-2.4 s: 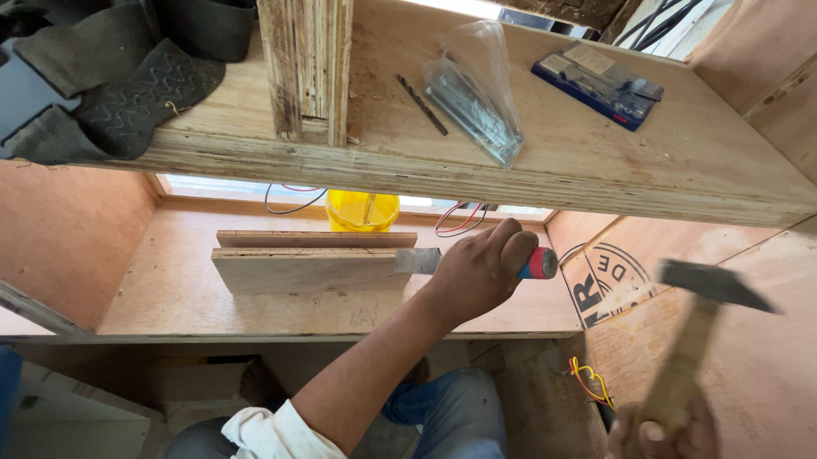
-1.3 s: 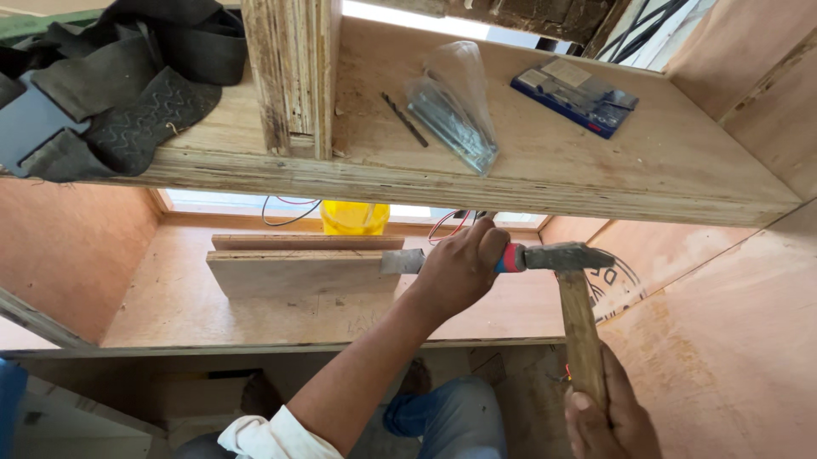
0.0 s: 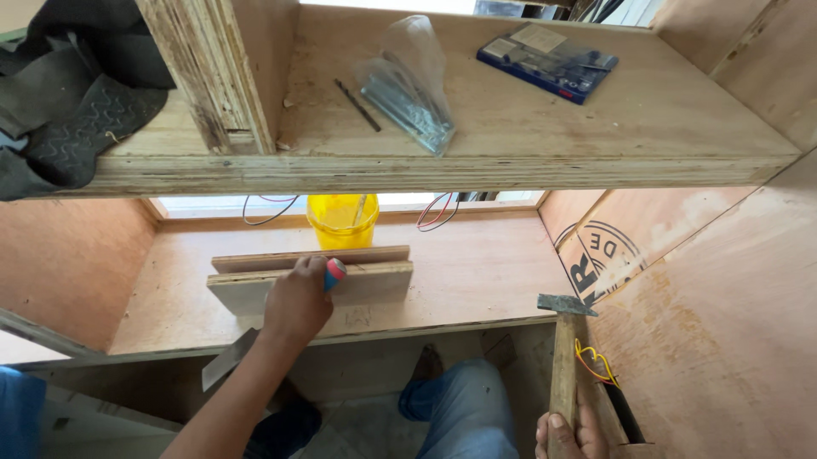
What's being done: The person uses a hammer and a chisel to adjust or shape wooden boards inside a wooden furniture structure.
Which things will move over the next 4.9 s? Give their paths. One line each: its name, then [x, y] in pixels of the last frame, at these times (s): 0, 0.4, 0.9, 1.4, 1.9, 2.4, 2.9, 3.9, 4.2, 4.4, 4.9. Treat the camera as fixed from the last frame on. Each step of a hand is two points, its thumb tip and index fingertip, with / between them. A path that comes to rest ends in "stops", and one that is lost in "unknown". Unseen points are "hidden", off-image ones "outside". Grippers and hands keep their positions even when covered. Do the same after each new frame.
hammer with wooden handle: [563, 367] [554, 366] [548, 361] [543, 342] [445, 206] [429, 239] [424, 223] [575, 341] [601, 346] [615, 336] [632, 342]
chisel with red and blue handle: [278, 321] [331, 278] [335, 283] [336, 272] [364, 264] [356, 260] [356, 261] [377, 254] [442, 311] [491, 320] [489, 295]
left hand: [319, 289]/[323, 268] [356, 272]/[333, 252] [337, 263]/[301, 254] [341, 258]/[311, 247] [375, 249]/[360, 238] [363, 245]/[348, 223] [362, 250]/[345, 233] [363, 228]/[346, 219] [472, 323]/[473, 292] [530, 332]/[531, 301] [540, 300]/[540, 270]
right hand: [552, 416]/[576, 372] [546, 418]/[559, 372] [542, 410]/[551, 362] [547, 397]/[552, 339] [571, 296]/[554, 200] [505, 284]/[446, 193] [505, 270]/[439, 187] [585, 391]/[582, 344] [604, 392]/[594, 348] [615, 382]/[602, 342] [628, 387]/[613, 354]

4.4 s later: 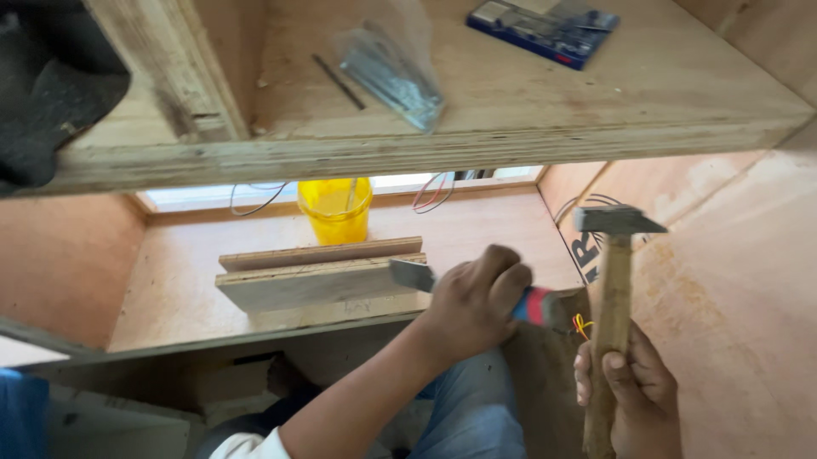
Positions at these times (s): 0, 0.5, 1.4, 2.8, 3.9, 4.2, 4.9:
hammer with wooden handle: [614, 306] [631, 311] [697, 328] [663, 320] [664, 297] [671, 296] [630, 327]
chisel with red and blue handle: [485, 295] [483, 269] [465, 257] [465, 265] [462, 249] [461, 247] [350, 248]
left hand: [526, 306]/[527, 274] [536, 273]/[536, 241] [522, 257]/[503, 225] [519, 279]/[511, 247] [521, 243]/[514, 222] [520, 241]/[512, 220] [378, 257]/[355, 211]
right hand: [613, 352]/[600, 312] [626, 357]/[611, 324] [676, 379]/[682, 370] [644, 369]/[662, 320] [653, 355]/[674, 297] [651, 351]/[668, 298] [620, 381]/[625, 334]

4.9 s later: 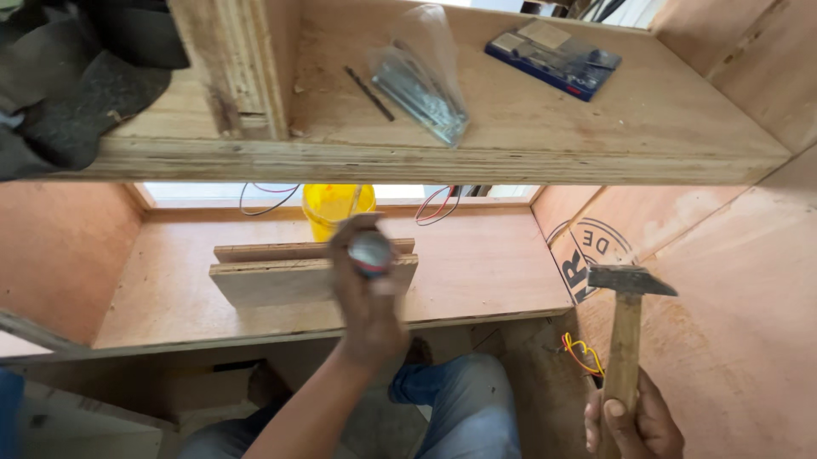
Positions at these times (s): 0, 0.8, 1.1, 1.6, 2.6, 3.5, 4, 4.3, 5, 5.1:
hammer with wooden handle: [623, 351] [603, 349] [627, 319] [482, 264] [496, 372] [503, 392] [508, 404] [525, 405] [525, 388] [530, 382]
chisel with red and blue handle: [370, 259] [339, 266] [378, 256] [377, 257] [291, 308] [296, 277] [471, 328] [511, 314] [507, 293] [508, 291]
left hand: [397, 269]/[377, 224] [339, 250]/[294, 241] [396, 239]/[373, 231] [415, 230]/[393, 232] [350, 269]/[353, 256] [337, 275]/[305, 263] [517, 359]/[539, 322] [559, 345]/[580, 320] [562, 336]/[571, 285] [565, 334]/[572, 281]
right hand: [613, 402]/[618, 357] [597, 394]/[598, 351] [631, 373]/[650, 312] [565, 325]/[541, 239] [502, 413]/[502, 387] unknown

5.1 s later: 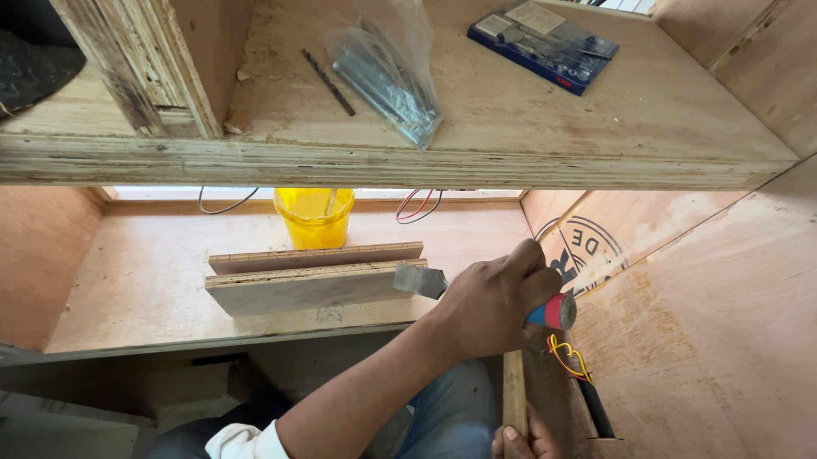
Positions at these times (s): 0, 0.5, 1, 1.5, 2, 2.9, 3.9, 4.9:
hammer with wooden handle: [513, 380] [768, 420] [645, 337] [634, 333] [595, 374] [553, 369] [354, 235] [384, 248]
chisel with red and blue handle: [485, 296] [480, 274] [469, 272] [469, 267] [361, 271] [310, 261] [324, 257] [331, 255]
left hand: [545, 343]/[554, 286] [537, 284]/[536, 254] [527, 279]/[527, 250] [521, 271]/[521, 248] [392, 277]/[376, 229] [311, 256]/[281, 240] [338, 246]/[324, 232] [340, 237]/[332, 226]
right hand: [511, 432]/[517, 397] [709, 430]/[696, 386] [664, 397]/[678, 361] [640, 396]/[658, 342] [577, 430]/[583, 383] [546, 417]/[554, 364] [492, 289]/[436, 193] [491, 308]/[399, 200]

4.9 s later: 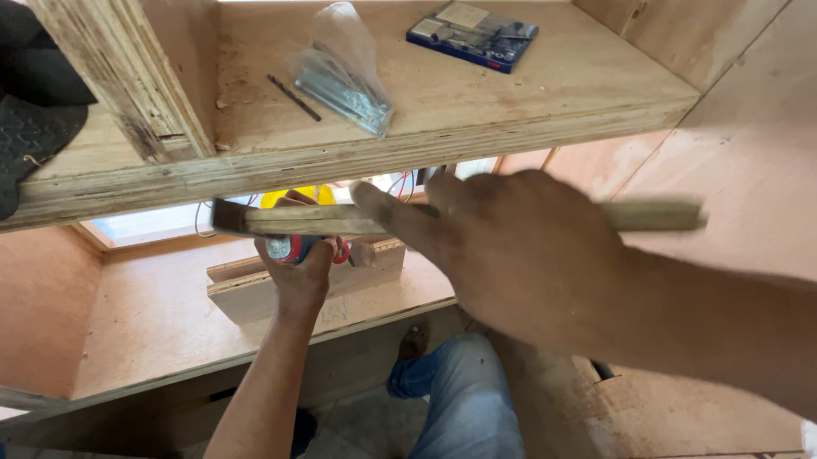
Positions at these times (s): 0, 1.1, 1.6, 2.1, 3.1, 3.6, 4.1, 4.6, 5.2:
hammer with wooden handle: [357, 219] [512, 327] [537, 345] [538, 352] [571, 322] [587, 257] [602, 255] [573, 270] [528, 341]
chisel with red and blue handle: [322, 250] [309, 253] [431, 300] [460, 253] [453, 236] [442, 224] [441, 224] [438, 225] [281, 294]
left hand: [327, 233]/[317, 224] [290, 228]/[259, 232] [470, 314]/[476, 274] [507, 260]/[516, 240] [492, 230]/[488, 215] [480, 211]/[473, 198] [476, 213]/[471, 199] [474, 213]/[468, 201] [330, 261]/[331, 238]
right hand: [453, 255]/[362, 178] [523, 366]/[517, 334] [542, 386]/[542, 355] [543, 392]/[540, 363] [573, 371]/[573, 342] [594, 303]/[607, 248] [594, 303]/[607, 258] [579, 308]/[586, 258] [530, 385]/[536, 347]

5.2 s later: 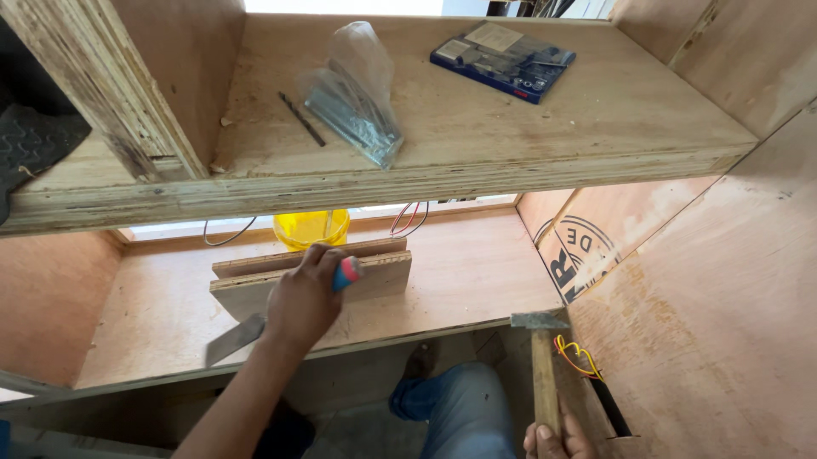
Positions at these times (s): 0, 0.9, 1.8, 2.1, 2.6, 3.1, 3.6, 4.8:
hammer with wooden handle: [544, 380] [537, 384] [530, 388] [529, 382] [526, 385] [534, 394] [539, 383] [665, 363]
chisel with red and blue handle: [286, 312] [278, 336] [320, 295] [320, 284] [356, 269] [465, 321] [474, 304] [462, 298]
left hand: [339, 282]/[343, 257] [328, 305]/[333, 283] [345, 280]/[300, 259] [343, 273]/[295, 253] [376, 264]/[372, 245] [545, 354]/[528, 321] [545, 335]/[535, 298] [531, 318]/[525, 294]
right hand: [541, 429]/[552, 388] [532, 431]/[542, 394] [527, 438]/[535, 397] [528, 432]/[538, 392] [523, 432]/[534, 393] [531, 436]/[538, 396] [535, 429]/[544, 390] [632, 413]/[641, 369]

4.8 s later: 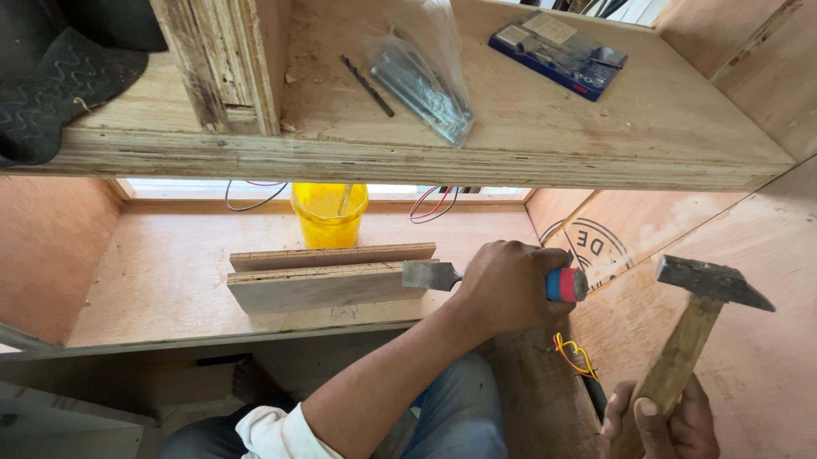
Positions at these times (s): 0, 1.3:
hammer with wooden handle: [678, 357] [715, 345]
left hand: [565, 304]/[559, 281] [565, 276]/[552, 262]
right hand: [644, 401]/[653, 361] [675, 398]/[684, 358]

